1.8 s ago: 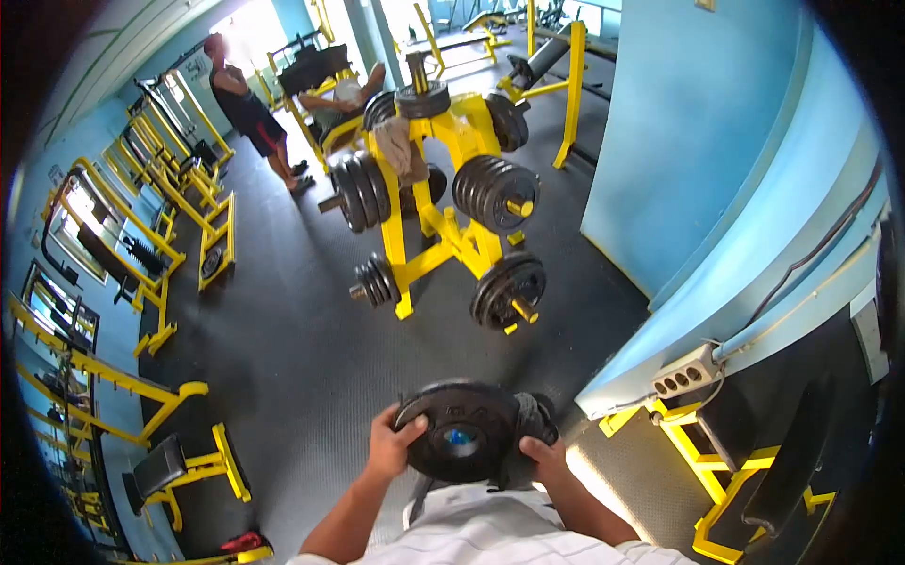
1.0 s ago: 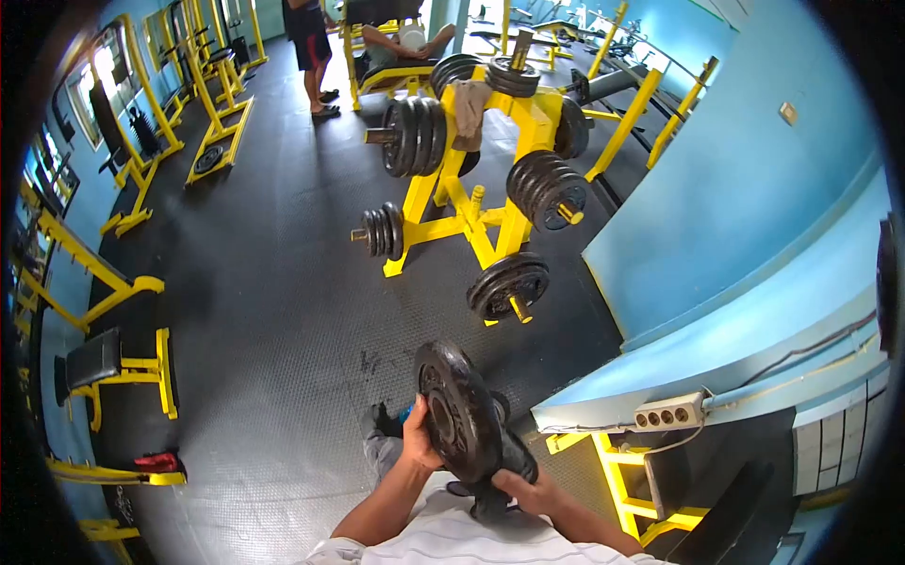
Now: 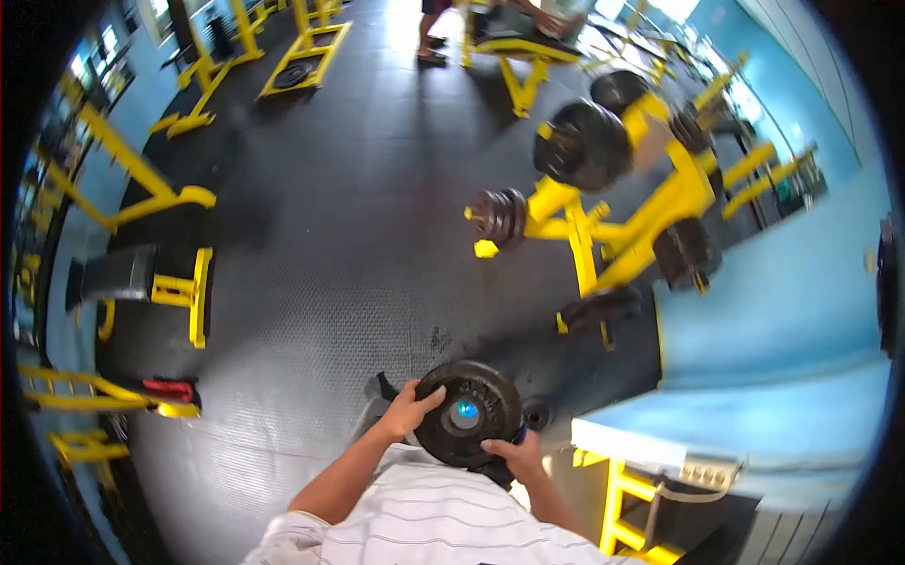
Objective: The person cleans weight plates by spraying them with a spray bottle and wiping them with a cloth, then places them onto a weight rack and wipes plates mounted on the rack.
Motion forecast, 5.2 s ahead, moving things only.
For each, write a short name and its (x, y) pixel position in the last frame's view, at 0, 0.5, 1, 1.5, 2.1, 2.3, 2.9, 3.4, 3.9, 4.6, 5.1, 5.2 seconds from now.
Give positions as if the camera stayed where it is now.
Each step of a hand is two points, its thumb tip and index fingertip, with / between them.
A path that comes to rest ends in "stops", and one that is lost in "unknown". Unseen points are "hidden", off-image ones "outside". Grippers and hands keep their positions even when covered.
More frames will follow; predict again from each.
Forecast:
black weight plate: (467, 412) (414, 307) (454, 215) (464, 210) (472, 213) (479, 225) (480, 217) stops
blue and gray cloth: (509, 449) (452, 362) (480, 222) (479, 202) (486, 196) (482, 224) (461, 233) (403, 403) (414, 506) outside (605, 543) (608, 535)
left hand: (437, 387)/(432, 385) (403, 300)/(393, 303) (453, 217)/(444, 229) (461, 207)/(459, 226) (470, 213)/(472, 234) (473, 218)/(477, 236) (454, 206)/(448, 222) (411, 359)/(432, 351) (388, 511)/(445, 520) outside/(560, 560) (545, 522)/(528, 493) (521, 501)/(506, 471)
right hand: (486, 444)/(489, 427) (432, 328)/(439, 324) (460, 220)/(465, 220) (468, 211)/(475, 209) (476, 205)/(488, 199) (473, 221)/(481, 222) (457, 198)/(470, 209) (397, 381)/(403, 401) (387, 524)/(417, 520) outside (621, 554)/(617, 540) (620, 544)/(618, 533)

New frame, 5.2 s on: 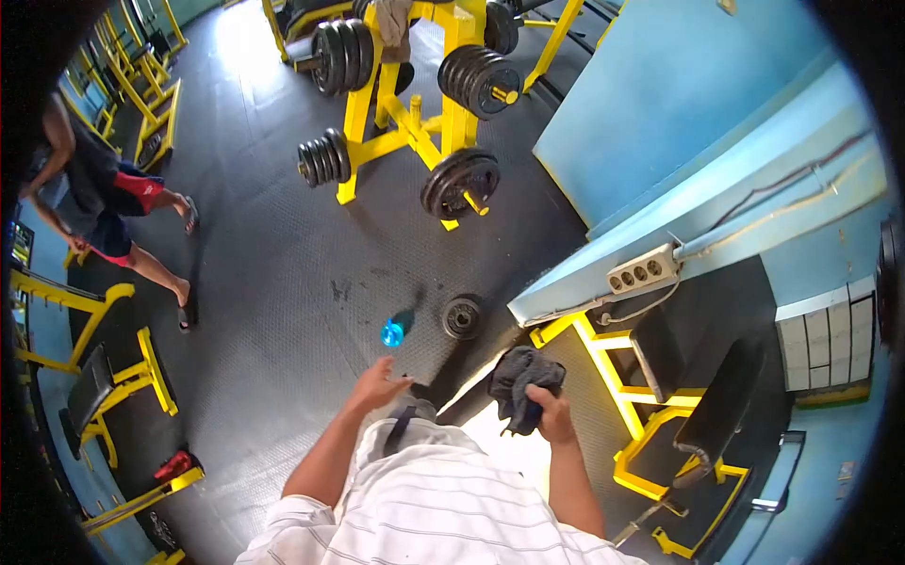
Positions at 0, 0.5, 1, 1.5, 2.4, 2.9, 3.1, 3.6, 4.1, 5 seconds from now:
gray-black weight plate: (461, 318) (461, 318) (461, 318) (461, 318) (462, 317) (464, 313) (455, 303) (390, 295) (384, 301) (384, 301)
blue spray bottle: (392, 333) (392, 333) (392, 332) (443, 340) (419, 302) (419, 276) (396, 295) (366, 301) (369, 308) (380, 333)
blue and gray cloth: (523, 386) (486, 350) (464, 393) (469, 362) (427, 345) (427, 345) (427, 345) (427, 345) (423, 329) (451, 304)
left hand: (410, 383)/(387, 359) (397, 378)/(379, 372) (398, 337)/(373, 325) (445, 343)/(443, 327) (425, 299)/(426, 289) (424, 275)/(421, 260) (403, 284)/(398, 270) (373, 292)/(367, 278) (378, 301)/(374, 290) (388, 325)/(384, 321)
right hand: (532, 389)/(525, 376) (477, 342)/(480, 346) (455, 380)/(461, 383) (460, 345)/(465, 350) (443, 334)/(456, 319) (442, 317)/(451, 298) (446, 296)/(455, 288) (380, 316)/(375, 299) (407, 343)/(407, 329) (455, 303)/(455, 294)

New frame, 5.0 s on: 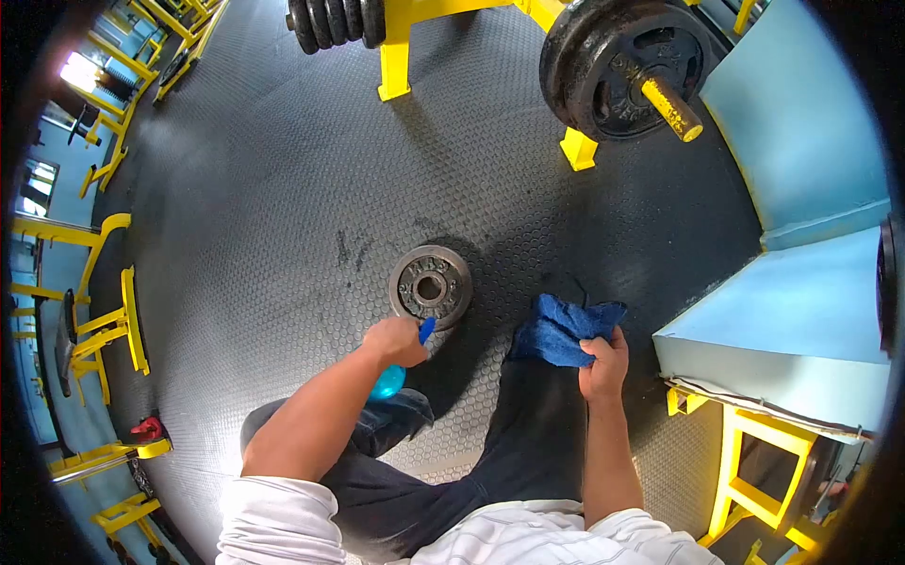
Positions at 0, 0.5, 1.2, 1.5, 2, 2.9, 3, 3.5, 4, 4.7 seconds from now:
gray-black weight plate: (430, 288) (430, 288) (430, 288) (430, 288) (430, 288) (437, 281) (445, 284) (422, 315) (438, 304) (449, 300)
blue spray bottle: (396, 364) (342, 244) (318, 304) (329, 314) stops
blue and gray cloth: (568, 329) (469, 267) (410, 286) (459, 281) (461, 278) (500, 298) (502, 292) (437, 282) (436, 318) (458, 329)
left hand: (417, 351)/(413, 338) (355, 224)/(336, 202) (321, 296)/(290, 284) (341, 328)/(314, 315) (376, 404)/(349, 404) (460, 329)/(438, 295) (460, 326)/(436, 298) (404, 257)/(436, 283) (443, 268)/(447, 282) (452, 266)/(460, 279)
right hand: (587, 344)/(592, 318) (434, 284)/(442, 274) (397, 328)/(394, 318) (448, 299)/(440, 279) (463, 313)/(458, 312) (519, 289)/(523, 282) (527, 286)/(528, 284) (432, 308)/(432, 283) (445, 323)/(449, 323) (460, 308)/(458, 314)

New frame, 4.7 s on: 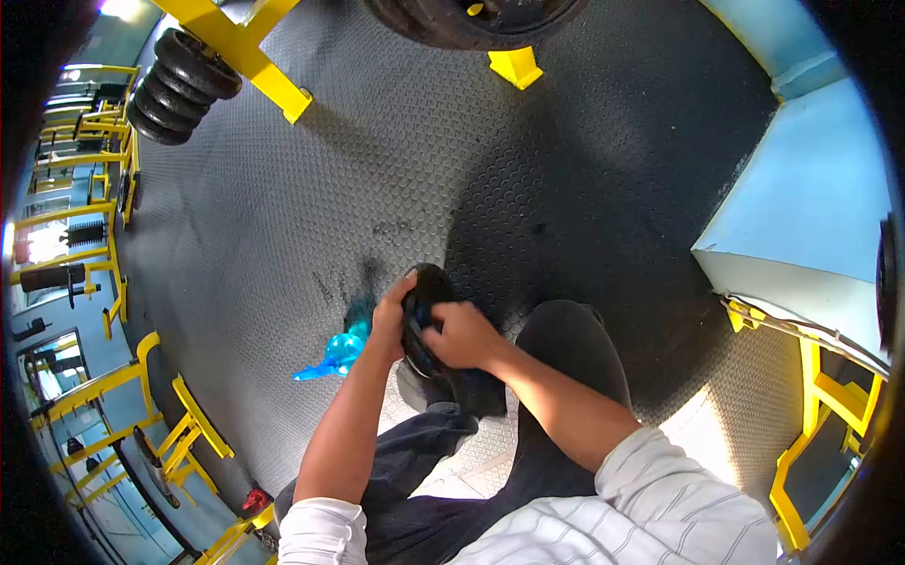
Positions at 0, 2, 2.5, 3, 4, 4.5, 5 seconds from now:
gray-black weight plate: (426, 314) (399, 398) (431, 400) (449, 421) outside hidden hidden
blue and gray cloth: (450, 339) (432, 347) hidden hidden (448, 328) stops
left hand: (410, 278)/(429, 284) (357, 364)/(412, 361) (416, 473)/(424, 466) (435, 519)/(447, 491) unknown
right hand: (433, 326)/(439, 327) (404, 449)/(389, 418) (457, 363)/(470, 345) (476, 351)/(427, 352) outside unknown

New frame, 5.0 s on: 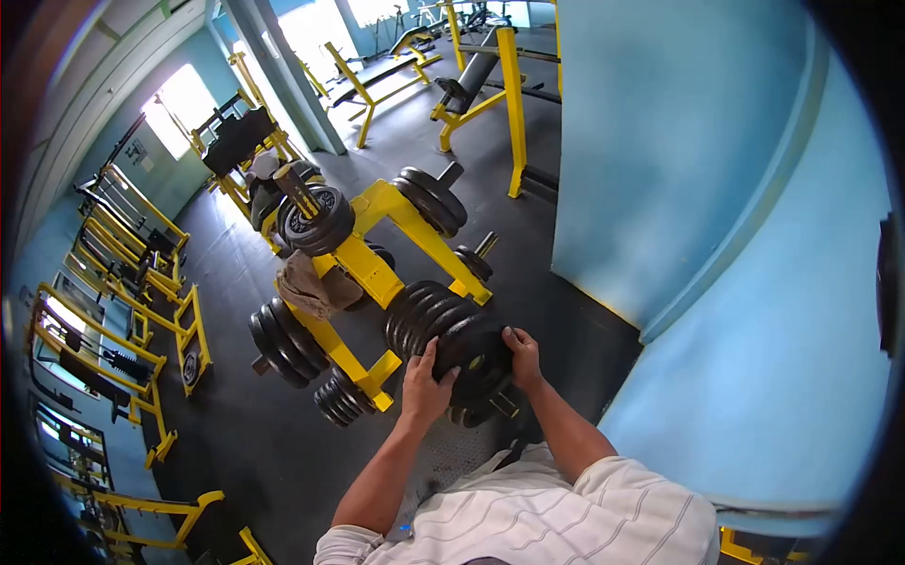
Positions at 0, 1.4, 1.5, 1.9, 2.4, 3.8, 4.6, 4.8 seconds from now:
gray-black weight plate: (474, 360) (455, 356) stops
blue spray bottle: (419, 520) (419, 520) (419, 520) (419, 520) (415, 525) outside (274, 515) (256, 515)
blue and gray cloth: (471, 504) (471, 504) (471, 504) (471, 504) (465, 523) (484, 560) (342, 517) (286, 490)
left hand: (455, 373)/(435, 339) (410, 521)/(388, 505) (405, 537)/(388, 526) (428, 535)/(412, 545) (415, 528)/(410, 531) outside/(336, 540) (276, 518)/(243, 490) (259, 514)/(233, 495)
right hand: (507, 329)/(501, 335) (443, 462)/(449, 461) (433, 483)/(438, 482) (466, 513)/(467, 500) (470, 523)/(470, 518) (516, 561)/(486, 541) (321, 484)/(318, 492) (282, 490)/(286, 500)

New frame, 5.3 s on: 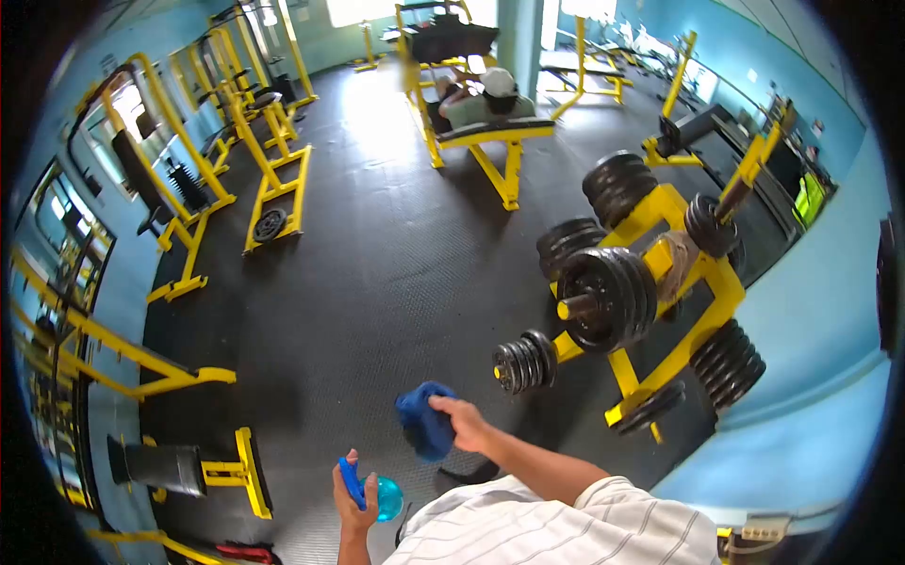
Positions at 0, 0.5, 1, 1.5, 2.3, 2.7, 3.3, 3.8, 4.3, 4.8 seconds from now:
blue spray bottle: (372, 493) (379, 354) (379, 240) (445, 161) (536, 118) (591, 108) (667, 148) (658, 166) (620, 209) (610, 205)
blue and gray cloth: (426, 418) (474, 351) (466, 213) (517, 178) (583, 123) (624, 134) (683, 177) (608, 162) (587, 217) (568, 227)
left hand: (374, 478)/(353, 461) (382, 345)/(378, 326) (386, 232)/(380, 220) (450, 162)/(460, 153) (544, 117)/(545, 115) (598, 109)/(602, 109) (667, 150)/(680, 153) (654, 165)/(652, 173) (615, 210)/(611, 218) (605, 204)/(602, 215)
right hand: (434, 400)/(422, 407) (480, 334)/(468, 338) (484, 200)/(471, 209) (528, 170)/(520, 179) (586, 118)/(583, 124) (626, 129)/(625, 136) (686, 171)/(684, 181) (610, 160)/(608, 166) (598, 214)/(583, 218) (569, 224)/(559, 231)

